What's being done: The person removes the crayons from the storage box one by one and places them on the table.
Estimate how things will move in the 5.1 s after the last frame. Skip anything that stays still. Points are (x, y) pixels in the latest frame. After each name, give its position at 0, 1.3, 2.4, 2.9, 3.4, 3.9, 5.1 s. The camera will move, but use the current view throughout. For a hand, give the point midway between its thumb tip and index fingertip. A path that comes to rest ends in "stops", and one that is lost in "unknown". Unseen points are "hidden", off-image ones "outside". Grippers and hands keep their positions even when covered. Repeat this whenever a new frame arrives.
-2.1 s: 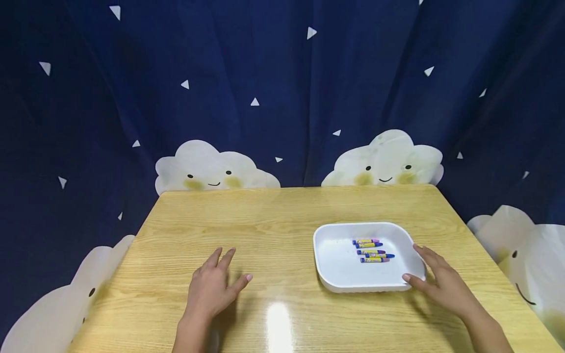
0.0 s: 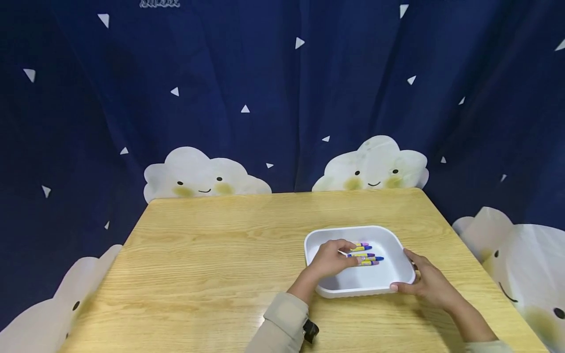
mauve crayon with yellow wrapper: (366, 263) (364, 264) (371, 261) (346, 252) (307, 236) (288, 239) (281, 241)
left hand: (360, 254) (358, 266) (358, 261) (336, 253) (299, 239) (281, 242) (276, 241)

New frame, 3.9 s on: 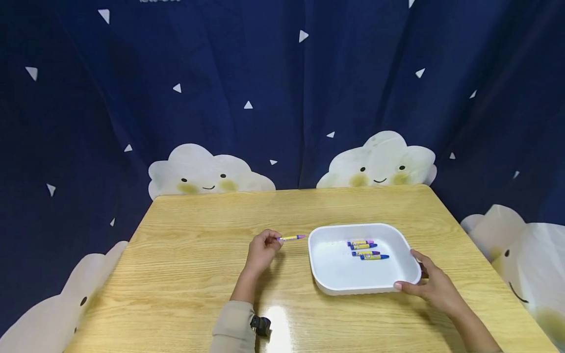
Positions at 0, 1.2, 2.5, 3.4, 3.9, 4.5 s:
left hand: (284, 240) (280, 239) (359, 248) (359, 254) (357, 257) (357, 248)

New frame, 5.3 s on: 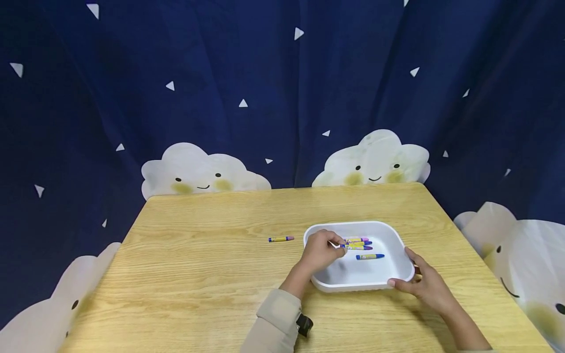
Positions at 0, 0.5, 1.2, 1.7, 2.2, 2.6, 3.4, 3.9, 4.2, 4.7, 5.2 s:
purple crayon with yellow wrapper: (357, 247) (337, 245) (292, 245) (282, 248) stops
left hand: (347, 248) (327, 248) (283, 249) (275, 250) (274, 249) (275, 247) (315, 239) (347, 248) (362, 250) (369, 255) (363, 259)

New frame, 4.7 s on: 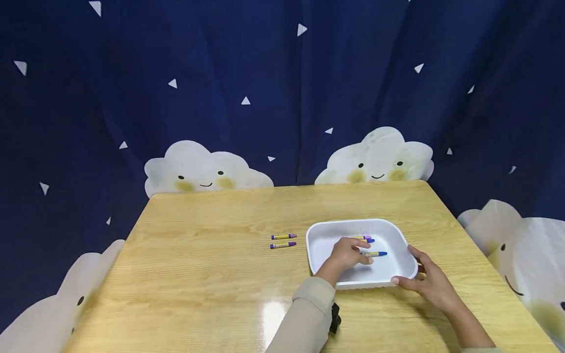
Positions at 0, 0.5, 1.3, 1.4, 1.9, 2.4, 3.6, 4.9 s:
blue crayon with yellow wrapper: (373, 254) (372, 254) (367, 251) (368, 249) (370, 248) (347, 245) (288, 247) (283, 255)
left hand: (372, 253) (366, 257) (364, 246) (364, 245) (360, 242) (340, 241) (281, 246) (276, 257)

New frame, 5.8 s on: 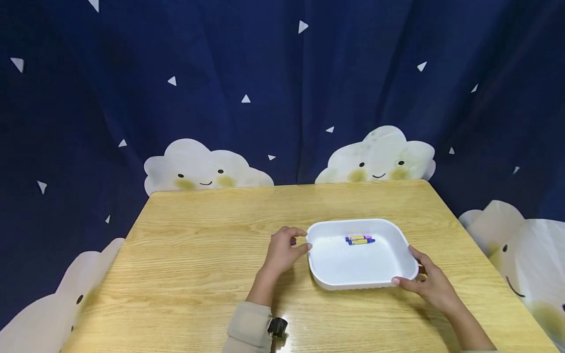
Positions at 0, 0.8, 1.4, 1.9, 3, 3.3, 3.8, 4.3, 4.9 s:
dark blue crayon with yellow wrapper: (362, 241) (362, 241) (362, 241) (362, 241) (372, 239) (370, 243) (365, 259) (347, 264) (315, 268)
left hand: (311, 240) (353, 238) (362, 243) (360, 247) (364, 241) (363, 246) (357, 260) (337, 266) (306, 270)

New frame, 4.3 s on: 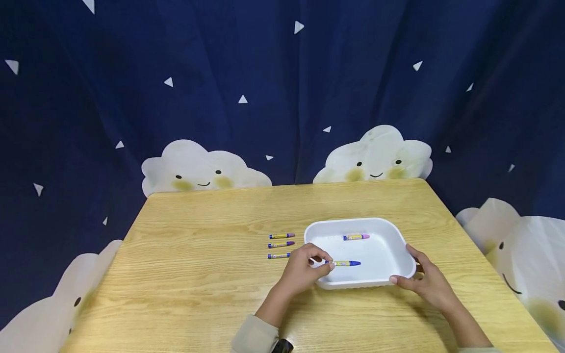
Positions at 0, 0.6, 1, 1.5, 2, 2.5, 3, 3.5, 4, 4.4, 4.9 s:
dark blue crayon with yellow wrapper: (344, 263) (312, 267) (293, 267) (285, 267) (285, 267) (285, 266) (281, 263) stops
left hand: (335, 265) (304, 269) (285, 270) (277, 268) (276, 270) (276, 269) (294, 253) (321, 243) (336, 235) (350, 234) (355, 240)

